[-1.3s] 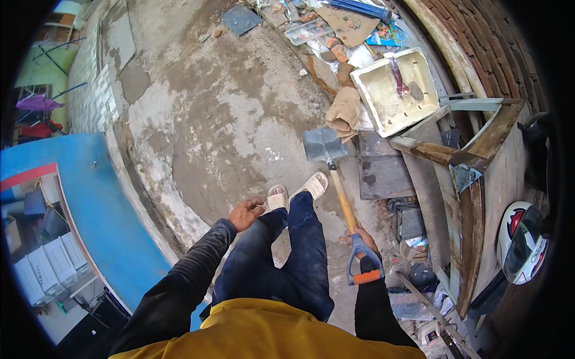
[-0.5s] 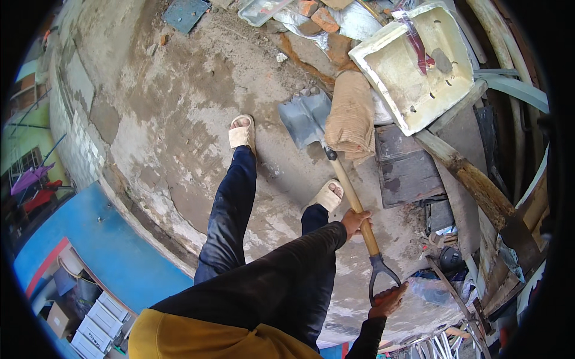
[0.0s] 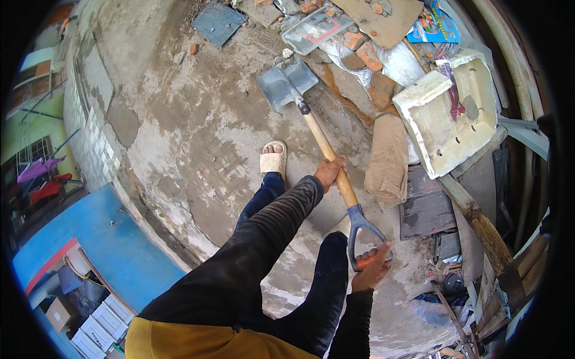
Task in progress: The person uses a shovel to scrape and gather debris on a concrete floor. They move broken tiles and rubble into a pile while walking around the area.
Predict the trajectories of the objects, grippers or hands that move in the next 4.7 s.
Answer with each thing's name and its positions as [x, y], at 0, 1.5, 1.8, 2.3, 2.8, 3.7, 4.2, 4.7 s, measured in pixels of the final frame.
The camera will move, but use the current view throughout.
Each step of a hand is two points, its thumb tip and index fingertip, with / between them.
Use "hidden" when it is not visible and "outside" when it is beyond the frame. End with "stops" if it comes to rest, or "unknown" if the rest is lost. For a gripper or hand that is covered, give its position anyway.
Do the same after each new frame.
shovel with wooden shaft and blue handle: [327, 151] [205, 111] [201, 144] [172, 80] [156, 69] [135, 77] [137, 76] [104, 78]
blue-gray rectangular tile: [217, 23] [217, 23] [217, 23] [217, 23] [217, 23] [202, 23] [196, 23] [196, 23]
small whitish stone: [287, 53] hidden hidden hidden hidden hidden [200, 54] [184, 60]
left hand: [344, 158]/[341, 162] [212, 110]/[215, 119] [146, 143]/[175, 173] [99, 89]/[99, 101] [91, 99]/[89, 111] [71, 112]/[70, 120] [77, 102]/[76, 109] [46, 101]/[46, 109]
right hand: [391, 242]/[378, 250] [281, 142]/[279, 139] [236, 112]/[237, 119] [227, 79]/[231, 84] [197, 62]/[201, 66] [165, 70]/[175, 73] [177, 67]/[185, 73] [125, 71]/[131, 77]

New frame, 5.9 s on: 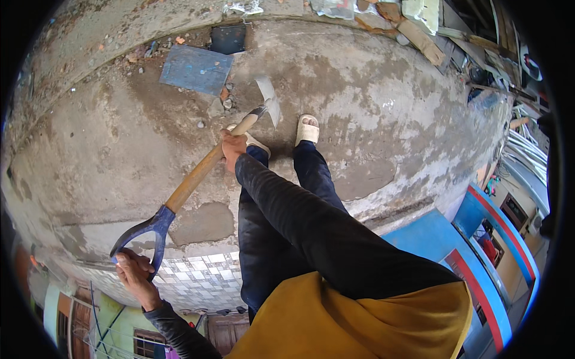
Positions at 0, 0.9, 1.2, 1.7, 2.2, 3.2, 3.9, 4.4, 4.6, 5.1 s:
shovel with wooden shaft and blue handle: [208, 162] [322, 176] [306, 177] [339, 192] [260, 174] [316, 171] [339, 170] [331, 167] [327, 165] [279, 153]
blue-gray rectangular tile: [196, 70] [196, 70] [196, 70] [196, 70] [196, 70] [196, 70] [197, 72] [132, 124] [119, 121] [122, 166]
left hand: [116, 254]/[135, 258] [286, 211]/[279, 206] [240, 240]/[229, 228] [324, 223]/[318, 214] [180, 279]/[156, 255] [158, 125]/[166, 123] [194, 82]/[199, 87] [129, 125]/[132, 129] [113, 124]/[113, 130] [109, 175]/[109, 178]
right hand: [224, 129]/[228, 136] [323, 158]/[321, 160] [302, 157]/[300, 161] [335, 174]/[330, 178] [257, 143]/[250, 147] [315, 158]/[314, 164] [353, 197]/[346, 203] [330, 184]/[332, 175] [327, 186]/[330, 177] [269, 165]/[283, 149]

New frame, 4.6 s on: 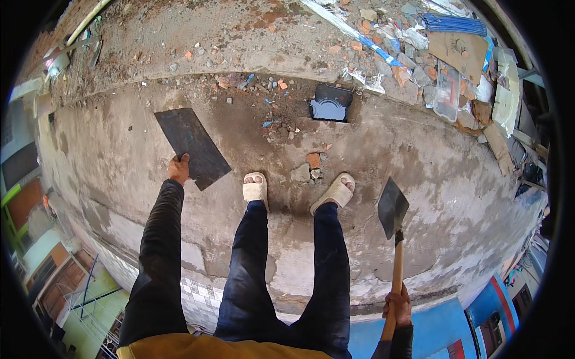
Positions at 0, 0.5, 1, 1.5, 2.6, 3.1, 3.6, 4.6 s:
shovel with wooden shaft and blue handle: [397, 274] [367, 262] [210, 178] [253, 230] [244, 181] [150, 112] [135, 109] [150, 130]
blue-gray rectangular tile: [192, 147] [184, 196] [153, 248] [147, 248] [274, 13] stops
left hand: [187, 153]/[183, 157] [170, 207]/[167, 207] [140, 258]/[143, 256] [132, 263]/[134, 261] [77, 351]/[91, 257] [65, 114]/[77, 118] [64, 110]/[70, 115] [78, 163]/[78, 168]
right hand: [392, 294]/[395, 283] [356, 272]/[370, 257] [204, 169]/[224, 165] [251, 219]/[270, 219] [236, 166]/[243, 166] [179, 100]/[187, 99] [172, 100]/[174, 106] [171, 122]/[175, 127]

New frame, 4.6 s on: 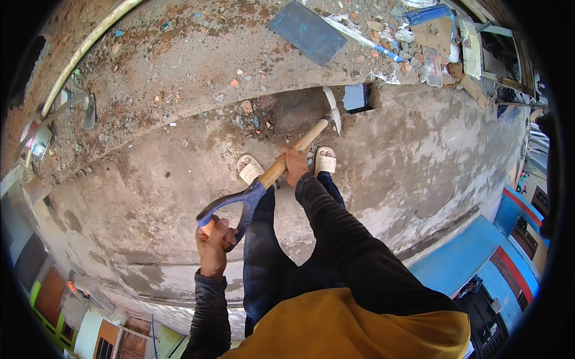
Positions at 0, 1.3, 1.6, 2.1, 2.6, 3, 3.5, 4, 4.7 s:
shovel with wooden shaft and blue handle: [287, 159] [268, 181] [253, 178] [251, 159] [204, 195] [288, 213] [259, 240] [190, 216] [254, 195]
orange brick fragment: [263, 156] [263, 156] [263, 156] [263, 156] [263, 156] [263, 156] [263, 156] [244, 170] [130, 237]
flat gray concrete chunk: [295, 173] [295, 173] [295, 173] [295, 173] [295, 173] [295, 173] [295, 173] [241, 172] hidden
left hand: [221, 221]/[219, 227] [204, 227]/[202, 237] [178, 240]/[177, 248] [183, 217]/[180, 227] [122, 272]/[123, 284] [226, 257]/[223, 261] [199, 277]/[196, 280] [128, 238]/[127, 239] [139, 267]/[143, 256]
right hand: [278, 148]/[280, 152] [267, 167]/[269, 172] [246, 169]/[250, 173] [244, 148]/[248, 153] [182, 201]/[194, 201] [278, 196]/[276, 200] [258, 216]/[257, 218] [197, 196]/[196, 199] [243, 178]/[246, 180]

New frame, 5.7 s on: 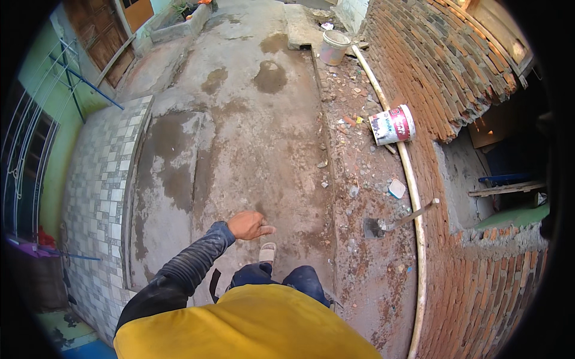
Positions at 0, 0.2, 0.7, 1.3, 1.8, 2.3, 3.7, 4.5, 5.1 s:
shovel with wooden shaft and blue handle: [334, 301] [336, 256] [352, 168] [325, 80] [309, 61] [309, 64] [304, 84] [302, 73] [307, 99]
left hand: [273, 234]/[258, 233] [274, 172]/[270, 172] [221, 198]/[221, 202] [234, 62]/[233, 67] [259, 51]/[253, 56] [278, 51]/[266, 55] [262, 49]/[258, 51] unknown
right hand: [321, 288]/[323, 289] [330, 271]/[332, 273] [353, 177]/[355, 180] [324, 80]/[328, 88] [309, 59]/[313, 67] [309, 62]/[310, 70] [304, 81]/[301, 87] [302, 71]/[297, 79] [305, 93]/[302, 101]

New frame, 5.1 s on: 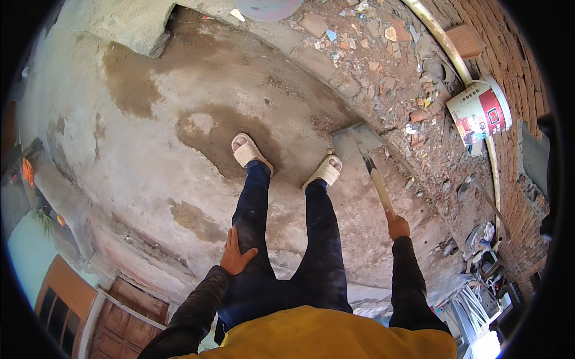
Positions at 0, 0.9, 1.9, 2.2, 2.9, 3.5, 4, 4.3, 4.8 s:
shovel with wooden shaft and blue handle: [384, 197] [374, 186] [364, 184] [392, 207] [367, 199] [394, 212] [401, 248] [360, 229] [311, 200]
left hand: [257, 251]/[232, 227] [296, 262]/[272, 238] [301, 282]/[281, 258] [311, 284]/[293, 262] [314, 283]/[297, 261] [308, 283]/[291, 261] [367, 301]/[370, 277] [375, 320]/[377, 290] [251, 252]/[240, 246]
right hand: [385, 209]/[389, 222] [377, 195]/[381, 201] [370, 196]/[372, 199] [395, 215]/[394, 221] [376, 215]/[381, 215] [397, 222]/[402, 223] [400, 251]/[400, 245] [359, 225]/[371, 217] [287, 193]/[286, 197]

